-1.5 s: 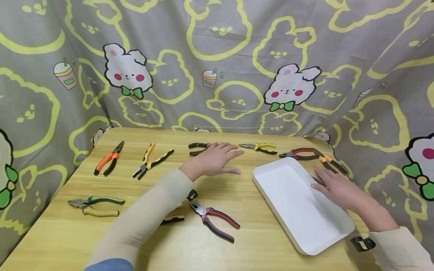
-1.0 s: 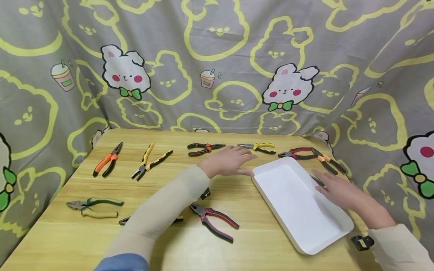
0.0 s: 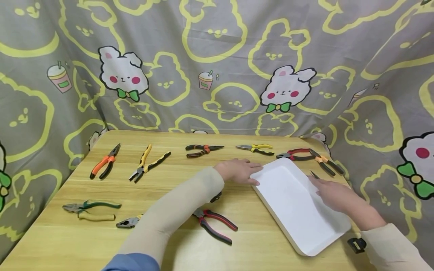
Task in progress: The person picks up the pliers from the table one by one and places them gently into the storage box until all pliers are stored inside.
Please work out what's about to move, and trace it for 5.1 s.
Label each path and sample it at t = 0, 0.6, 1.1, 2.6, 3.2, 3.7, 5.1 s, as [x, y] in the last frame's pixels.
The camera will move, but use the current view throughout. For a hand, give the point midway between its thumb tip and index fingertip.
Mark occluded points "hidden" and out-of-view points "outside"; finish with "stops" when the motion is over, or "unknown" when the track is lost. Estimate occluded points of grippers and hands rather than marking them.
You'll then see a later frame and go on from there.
white plastic tray: [299, 205] [293, 204] [282, 203] [272, 202] [265, 198] [251, 191] [227, 185]
left hand: [263, 176] [256, 178] [250, 182] [239, 175] [229, 176] [214, 175] unknown
right hand: [316, 186] [311, 184] [299, 181] [319, 204] [313, 205] [296, 194] [269, 181]

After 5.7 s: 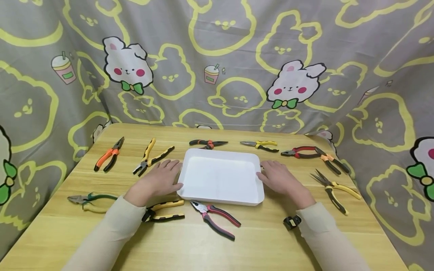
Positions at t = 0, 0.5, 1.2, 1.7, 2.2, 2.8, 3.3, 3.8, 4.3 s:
left hand: [182, 174] [180, 176] [181, 177] [181, 178] [183, 182] [197, 188] [213, 208] [223, 225] [226, 232]
right hand: [260, 170] [258, 177] [257, 175] [259, 176] [262, 177] stops

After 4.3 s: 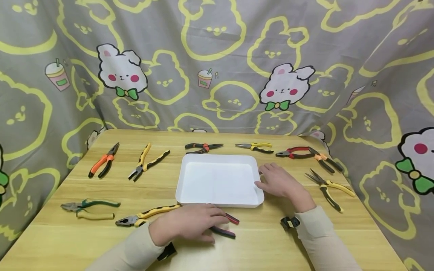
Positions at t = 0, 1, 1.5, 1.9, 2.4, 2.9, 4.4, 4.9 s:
red and black combination pliers: [214, 221] [217, 229] [216, 229] [217, 229] [219, 208] [222, 184] [237, 167] [236, 168]
left hand: [222, 233] [221, 232] [218, 232] [219, 233] [222, 212] [226, 188] [242, 170] [240, 171]

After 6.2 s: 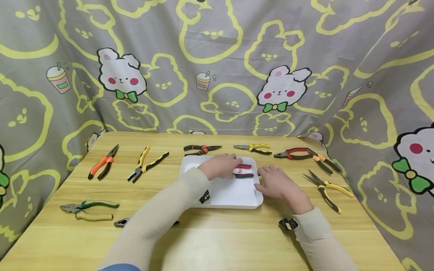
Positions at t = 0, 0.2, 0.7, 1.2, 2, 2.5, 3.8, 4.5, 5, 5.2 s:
yellow and black combination pliers: [145, 221] [145, 221] [145, 221] [145, 221] [145, 221] [145, 221] [145, 221] [145, 221] [149, 210] [151, 210]
left hand: [239, 171] [238, 170] [231, 167] [220, 166] [196, 165] [186, 170] [164, 193] [168, 212] [163, 218] [162, 220]

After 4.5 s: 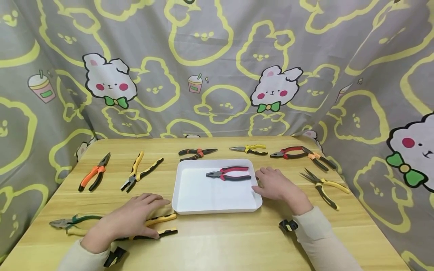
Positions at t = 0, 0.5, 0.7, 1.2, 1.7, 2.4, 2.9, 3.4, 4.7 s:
yellow and black combination pliers: [146, 227] [145, 228] [147, 227] [146, 227] [146, 224] [146, 217] [155, 208] [173, 197] [212, 182]
left hand: [165, 220] [160, 227] [159, 229] [154, 232] [152, 227] [154, 214] [163, 205] [179, 195] [215, 182]

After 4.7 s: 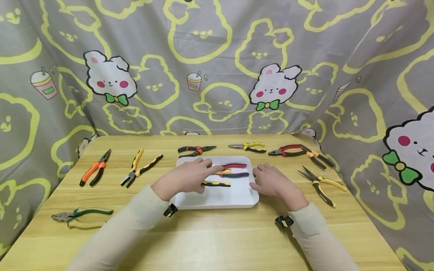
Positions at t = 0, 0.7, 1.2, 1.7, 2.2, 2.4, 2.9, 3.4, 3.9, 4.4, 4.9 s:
yellow and black combination pliers: [208, 178] [221, 177] [227, 180] [229, 184] [228, 182] stops
left hand: [213, 179] [227, 178] [233, 184] [234, 187] [231, 185] [231, 183] [225, 177] [217, 173] [205, 172] [191, 169] [179, 165]

